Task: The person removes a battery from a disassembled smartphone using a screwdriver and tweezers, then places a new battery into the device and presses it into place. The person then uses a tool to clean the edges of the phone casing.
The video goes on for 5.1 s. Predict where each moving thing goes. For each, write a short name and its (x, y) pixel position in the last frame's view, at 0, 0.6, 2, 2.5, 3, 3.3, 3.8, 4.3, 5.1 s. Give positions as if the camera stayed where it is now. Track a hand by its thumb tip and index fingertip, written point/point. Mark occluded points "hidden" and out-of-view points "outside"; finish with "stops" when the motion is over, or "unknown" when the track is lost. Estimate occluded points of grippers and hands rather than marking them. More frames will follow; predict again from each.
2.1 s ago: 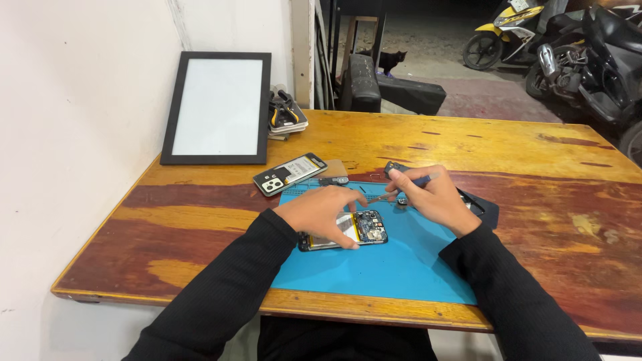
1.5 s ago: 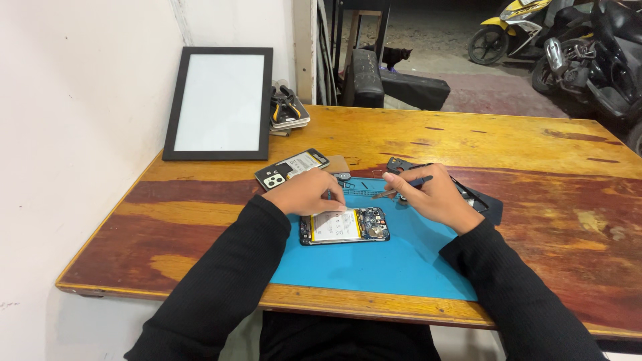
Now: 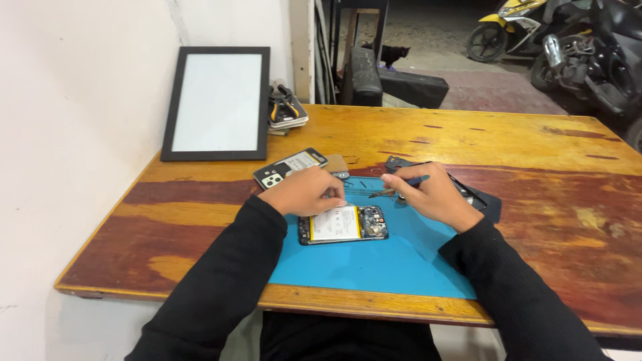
white phone battery with yellow edges: (334, 224) (335, 227) (336, 202) (335, 160) (335, 164) (307, 161) (318, 173) (314, 184) (319, 191)
blue-handled metal blade tool: (399, 188) (399, 188) (400, 188) (408, 172) (382, 162) (388, 156) (395, 157) (382, 170) (395, 192)
left hand: (342, 204)/(338, 203) (340, 207)/(336, 206) (348, 191)/(341, 194) (319, 141)/(332, 151) (319, 143)/(336, 151) (277, 120)/(324, 156) (306, 128)/(326, 163) (305, 166)/(321, 170) (346, 203)/(331, 168)
right hand: (386, 179)/(387, 186) (386, 181)/(386, 184) (388, 180)/(389, 184) (399, 169)/(397, 173) (372, 209)/(373, 159) (395, 172)/(385, 163) (396, 167)/(392, 143) (383, 181)/(375, 161) (402, 194)/(394, 189)

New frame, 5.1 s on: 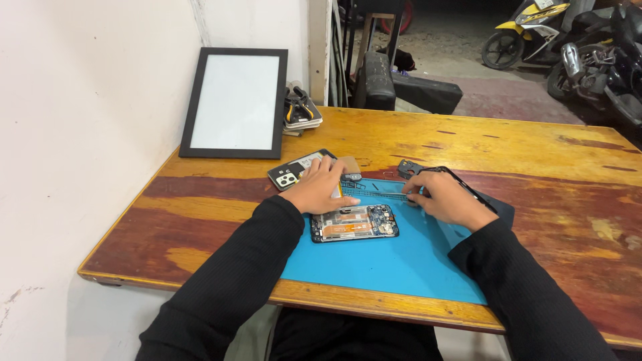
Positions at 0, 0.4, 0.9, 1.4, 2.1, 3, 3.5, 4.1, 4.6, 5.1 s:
white phone battery with yellow edges: (331, 192) (332, 193) (334, 193) hidden hidden (312, 194) stops
blue-handled metal blade tool: (406, 196) (402, 200) (398, 202) (398, 202) (397, 203) stops
left hand: (357, 204)/(343, 170) (355, 209)/(351, 182) (359, 207)/(355, 192) (355, 216)/(348, 213) (354, 215)/(350, 212) (367, 216)/(359, 206) (348, 224)/(344, 220) (348, 223)/(344, 225) (343, 221)/(342, 223) (364, 261)/(358, 216)
right hand: (413, 197)/(406, 192) (403, 206)/(396, 198) (401, 209)/(396, 203) (397, 210)/(394, 201) (394, 213)/(394, 204) (392, 216)/(394, 204) stops

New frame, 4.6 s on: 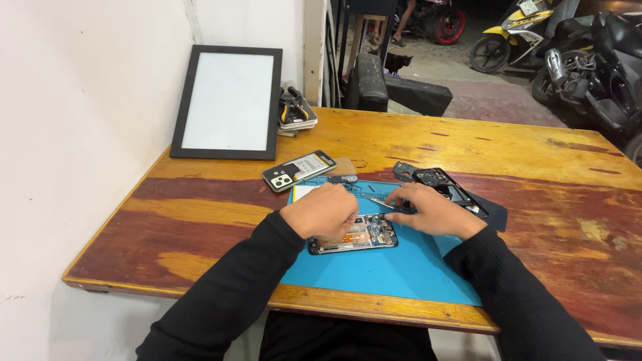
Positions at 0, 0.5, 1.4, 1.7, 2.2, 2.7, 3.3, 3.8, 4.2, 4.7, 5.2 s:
opened smartphone chassis: (352, 235) (354, 237) (368, 180) (327, 194) (326, 204) (335, 205) (330, 205) (345, 169) (345, 188) (354, 174) (339, 198)
blue-handled metal blade tool: (396, 208) (398, 209) (401, 212) (380, 206) (380, 206) (380, 206) (397, 213) (397, 213) (395, 217) stops
phone motherboard: (381, 231) (382, 234) (391, 165) (350, 181) (347, 196) (351, 203) (351, 197) (353, 188) (354, 179) (356, 165) (368, 190)
left hand: (341, 222)/(340, 224) (362, 263)/(356, 217) (370, 207)/(367, 159) (340, 207)/(323, 180) (336, 219)/(320, 189) (364, 228)/(355, 212) (338, 220)/(328, 182) (328, 145)/(352, 160) (339, 146)/(369, 168) (374, 199)/(373, 181) (355, 220)/(358, 181)
right hand: (388, 220)/(389, 205) (391, 221)/(389, 207) (390, 221)/(390, 209) (381, 259)/(377, 216) (381, 263)/(388, 238) (379, 263)/(375, 230) (396, 220)/(402, 211) (395, 221)/(395, 214) (398, 224)/(399, 217) (394, 223)/(396, 212) (395, 194)/(393, 203)

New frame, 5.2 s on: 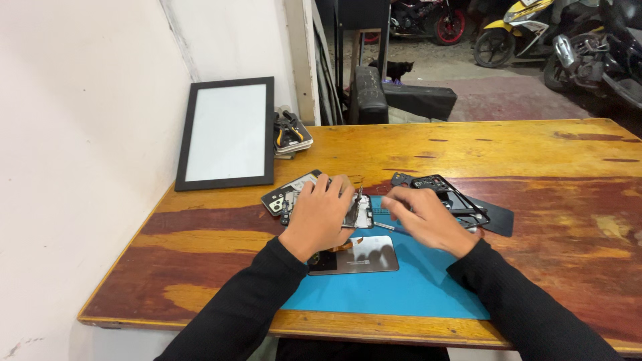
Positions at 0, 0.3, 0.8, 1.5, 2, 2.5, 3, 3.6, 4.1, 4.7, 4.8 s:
opened smartphone chassis: (331, 211) (335, 212) (338, 209) (340, 209) (337, 213) (344, 226) (345, 224) (354, 224) stops
phone motherboard: (357, 199) (365, 211) (365, 204) (367, 204) (364, 204) (363, 194) (357, 181) (361, 186) (358, 181) (360, 184) (361, 189)
left hand: (351, 230)/(348, 192) (357, 235)/(357, 187) (371, 228)/(354, 175) (379, 236)/(354, 184) (367, 230)/(348, 181) (369, 208)/(357, 193) (363, 190)/(351, 189) (368, 192)/(356, 191) (363, 188)/(352, 185) (369, 193)/(354, 191) (370, 197)/(358, 190)
right hand: (387, 201)/(388, 209) (367, 219)/(380, 230) (373, 210)/(376, 223) (373, 209)/(371, 218) (372, 214)/(376, 222) (374, 208)/(378, 214) (365, 215)/(372, 214) (373, 216)/(376, 218) (371, 218)/(374, 220) (377, 204)/(379, 208) (380, 202)/(380, 206)

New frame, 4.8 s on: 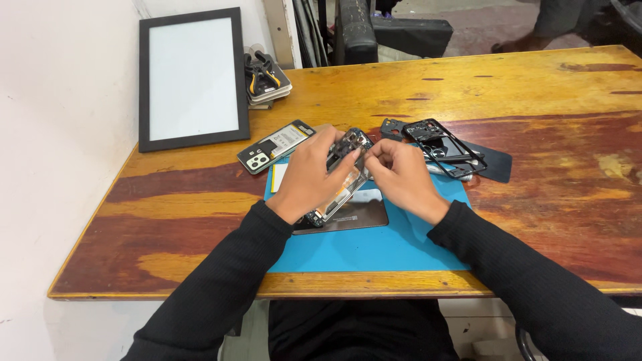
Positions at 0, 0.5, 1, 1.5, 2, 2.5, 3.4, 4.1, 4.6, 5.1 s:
opened smartphone chassis: (339, 183) (335, 181) (340, 190) (327, 169) (314, 154) (303, 158) (330, 171) (338, 176) stops
blue-handled metal blade tool: hidden hidden (393, 184) (393, 184) (374, 181) (382, 177) (355, 177) (358, 179) (351, 182) (353, 192)
phone motherboard: (347, 145) (340, 140) (371, 120) (387, 151) stops
left hand: (356, 153)/(342, 146) (351, 145)/(335, 146) (367, 208)/(350, 137) (350, 167)/(338, 130) (306, 120)/(311, 97) (265, 103)/(316, 98) (284, 124)/(351, 118) (302, 133)/(364, 128) (303, 139)/(358, 128) (299, 133)/(352, 127)
right hand: (369, 158)/(369, 163) (366, 153)/(375, 158) (384, 130)/(389, 134) (397, 150)/(404, 147) (370, 186)/(373, 180) (378, 184)/(378, 178) (354, 173)/(363, 193) (350, 170)/(359, 192) (346, 181)/(355, 196) (341, 197)/(351, 194)

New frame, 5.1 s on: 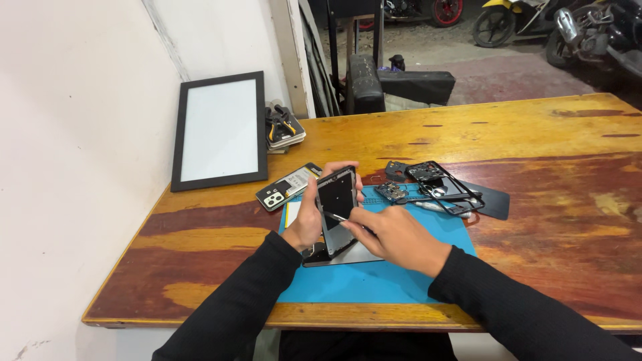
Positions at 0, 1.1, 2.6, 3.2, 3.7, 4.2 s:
opened smartphone chassis: (339, 212) (312, 193) (303, 187) (309, 197) (327, 212) (325, 204)
blue-handled metal blade tool: (357, 226) (349, 230) (351, 235) (345, 236) (342, 227) (346, 230)
left hand: (308, 174)/(355, 168) (268, 159)/(327, 151) (251, 160)/(299, 138) (261, 168)/(309, 152) (283, 177)/(331, 168) (281, 180)/(330, 163)
right hand: (346, 230)/(356, 227) (335, 235)/(341, 238) (339, 240)/(341, 239) (330, 238)/(331, 237) (331, 231)/(332, 233) (331, 232)/(331, 232)

